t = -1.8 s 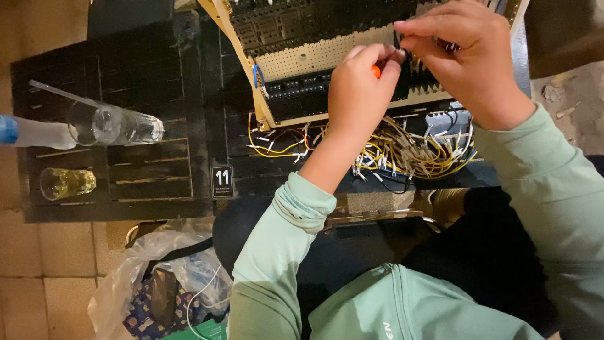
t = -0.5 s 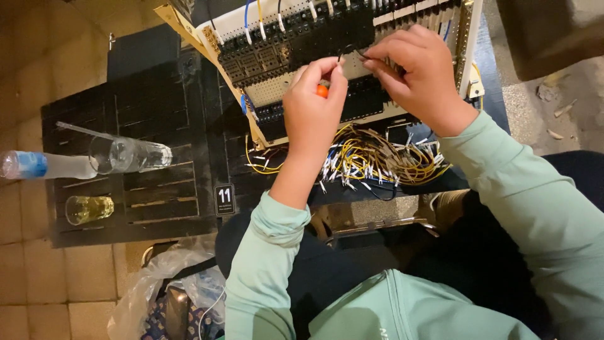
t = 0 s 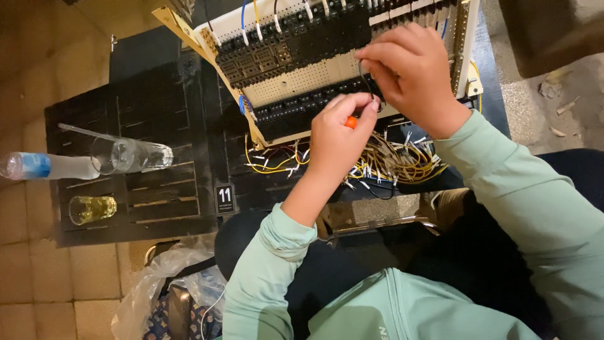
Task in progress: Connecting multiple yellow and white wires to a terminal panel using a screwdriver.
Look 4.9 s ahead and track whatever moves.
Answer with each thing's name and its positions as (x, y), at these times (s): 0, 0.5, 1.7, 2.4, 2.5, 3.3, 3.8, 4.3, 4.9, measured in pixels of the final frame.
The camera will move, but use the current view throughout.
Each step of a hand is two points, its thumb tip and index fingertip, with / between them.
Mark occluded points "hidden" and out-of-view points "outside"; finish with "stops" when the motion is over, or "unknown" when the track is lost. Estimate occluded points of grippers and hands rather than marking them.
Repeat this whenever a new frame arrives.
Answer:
orange and blue screwdriver: (351, 122) (353, 123) (339, 100) (334, 101) (332, 97) (333, 101) (337, 95) (339, 90) (341, 84)
short black wire: (364, 77) (372, 92) (364, 69) (361, 60) (360, 57) (359, 72) (366, 72) (365, 61) (368, 58)
left hand: (371, 106)/(375, 105) (371, 109)/(378, 102) (361, 86)/(365, 84) (354, 85)/(358, 84) (351, 81)/(350, 65) (354, 85)/(362, 79) (359, 78)/(344, 72) (354, 60)/(355, 51) (362, 74)/(365, 70)
right hand: (366, 53)/(358, 56) (357, 66)/(368, 76) (361, 55)/(360, 56) (357, 65)/(357, 57) (361, 62)/(360, 53) (362, 76)/(346, 66) (364, 75)/(356, 65) (371, 67)/(367, 50) (370, 58)/(368, 43)

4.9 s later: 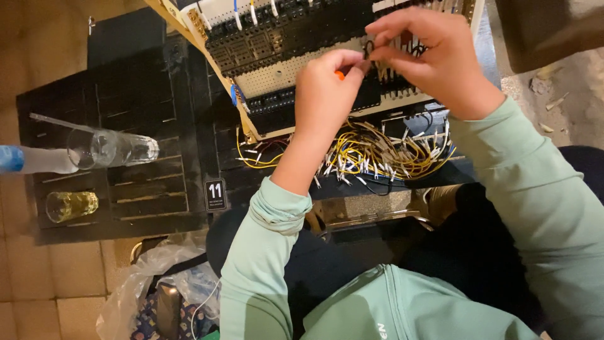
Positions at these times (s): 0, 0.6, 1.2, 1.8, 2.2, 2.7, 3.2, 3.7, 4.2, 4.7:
orange and blue screwdriver: (339, 76) (342, 75) hidden hidden hidden (343, 94) (370, 107) (381, 109) (385, 116) (388, 115)
short black wire: (369, 48) (363, 62) (368, 58) (369, 58) (372, 58) (373, 61) stops
left hand: (362, 65)/(365, 61) (357, 66)/(362, 64) (356, 63)/(362, 61) (354, 72)/(356, 65) (355, 72)/(353, 78) (344, 124)/(327, 101) (379, 149)/(391, 135) (418, 151)/(426, 131) (419, 159)/(423, 145) (418, 160)/(429, 156)
right hand: (371, 48)/(371, 32) (367, 59)/(360, 49) (368, 61)/(364, 46) (373, 60)/(368, 45) (375, 61)/(369, 43) (373, 66)/(372, 49) (373, 70)/(377, 60) stops

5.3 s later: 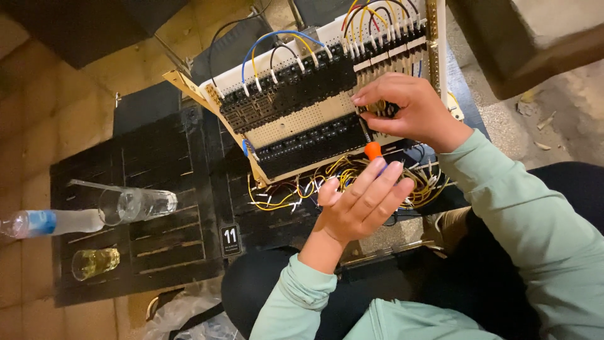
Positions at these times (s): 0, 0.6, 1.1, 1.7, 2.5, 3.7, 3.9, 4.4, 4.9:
orange and blue screwdriver: (373, 151) (374, 156) (381, 180) (348, 191) hidden hidden (329, 175) (318, 179) (327, 192)
left hand: (397, 187)/(418, 184) (394, 194)/(419, 191) (412, 235)/(414, 230) (359, 191)/(349, 185) (342, 207)/(346, 196) (337, 170)/(335, 174) (336, 174)/(330, 174) (334, 170)/(333, 169) (334, 195)/(333, 189)
right hand: (361, 114)/(356, 106) (361, 115)/(356, 106) (380, 106)/(381, 106) (384, 198)/(392, 195) (364, 173)/(362, 168) (367, 176)/(363, 172) (368, 177)/(366, 174) (357, 172)/(353, 159) (354, 170)/(356, 168)

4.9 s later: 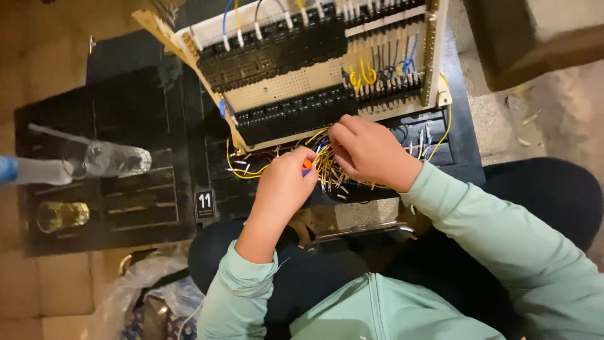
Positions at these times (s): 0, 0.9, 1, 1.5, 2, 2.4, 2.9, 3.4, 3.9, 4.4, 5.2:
orange and blue screwdriver: (307, 165) (338, 161) (333, 157) (365, 177) (356, 176) (241, 147) (256, 142) (260, 142) (283, 130) (303, 84) (340, 69)
short yellow wire: hidden (355, 129) (355, 128) (395, 117) (373, 113) (331, 74) (336, 68) (335, 66) (335, 64) (335, 62) hidden
left hand: (313, 169)/(313, 163) (356, 148)/(353, 153) (352, 145)/(347, 151) (380, 163)/(386, 150) (379, 171)/(368, 152) (250, 145)/(224, 105) (266, 143)/(250, 112) (269, 141)/(256, 112) (292, 137)/(273, 125) (312, 109)/(293, 108) (336, 109)/(354, 89)
right hand: (336, 146)/(339, 144) (355, 112)/(355, 103) (357, 115)/(357, 106) (401, 77)/(397, 66) (365, 80)/(355, 67) (336, 76)/(333, 55) (339, 71)/(336, 65) (339, 75)/(333, 68) (339, 71)/(338, 74) (338, 69)/(341, 64) (339, 68)/(344, 58)

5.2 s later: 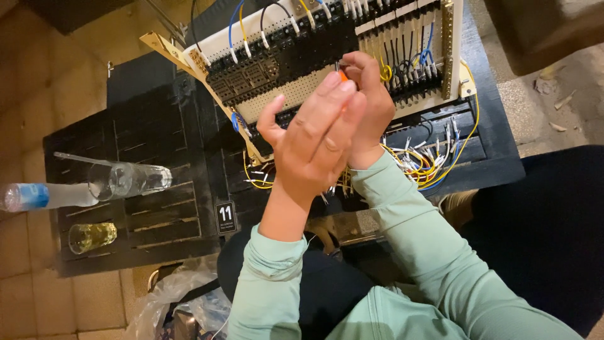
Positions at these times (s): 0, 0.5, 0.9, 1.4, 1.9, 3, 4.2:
orange and blue screwdriver: (342, 77) (342, 88) (337, 115) (333, 136) (325, 127) (316, 115) (320, 116)
short yellow wire: hidden hidden (344, 87) (342, 100) (334, 87) (329, 77) (330, 84)
left hand: (342, 120)/(358, 97) (366, 122)/(385, 109) (258, 132)/(270, 103) (361, 127)/(359, 121) (344, 107)/(343, 101) (337, 96)/(333, 92) (337, 97)/(337, 95)
right hand: (344, 73)/(349, 61) (342, 83)/(343, 61) (348, 100)/(340, 66) (336, 104)/(334, 63) (340, 71)/(338, 76) (336, 72)/(335, 69) (341, 80)/(340, 75)

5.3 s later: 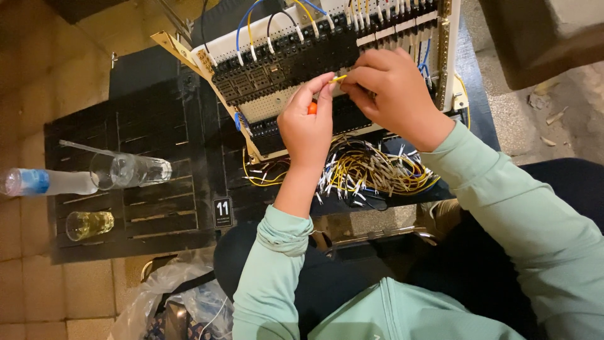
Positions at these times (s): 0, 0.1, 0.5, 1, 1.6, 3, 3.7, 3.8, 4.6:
orange and blue screwdriver: (312, 108) (313, 105) (315, 105) (322, 103) (321, 134) (300, 126) (335, 127) (338, 125) (351, 135)
short yellow wire: (340, 78) (339, 76) (337, 84) (345, 92) (339, 85) (346, 88) stops
left hand: (327, 86)/(332, 77) (329, 85)/(333, 78) (331, 86)/(335, 75) (339, 88)/(349, 87) (340, 119)/(339, 107) (307, 139)/(305, 91) (342, 153)/(334, 144) (351, 154)/(346, 145) (382, 168)/(360, 148)
right hand: (345, 81)/(346, 86) (347, 82)/(348, 83) (342, 91)/(348, 87) (356, 93)/(351, 95) (347, 86)/(353, 89) (350, 89)/(353, 90) (349, 82)/(351, 87) stops

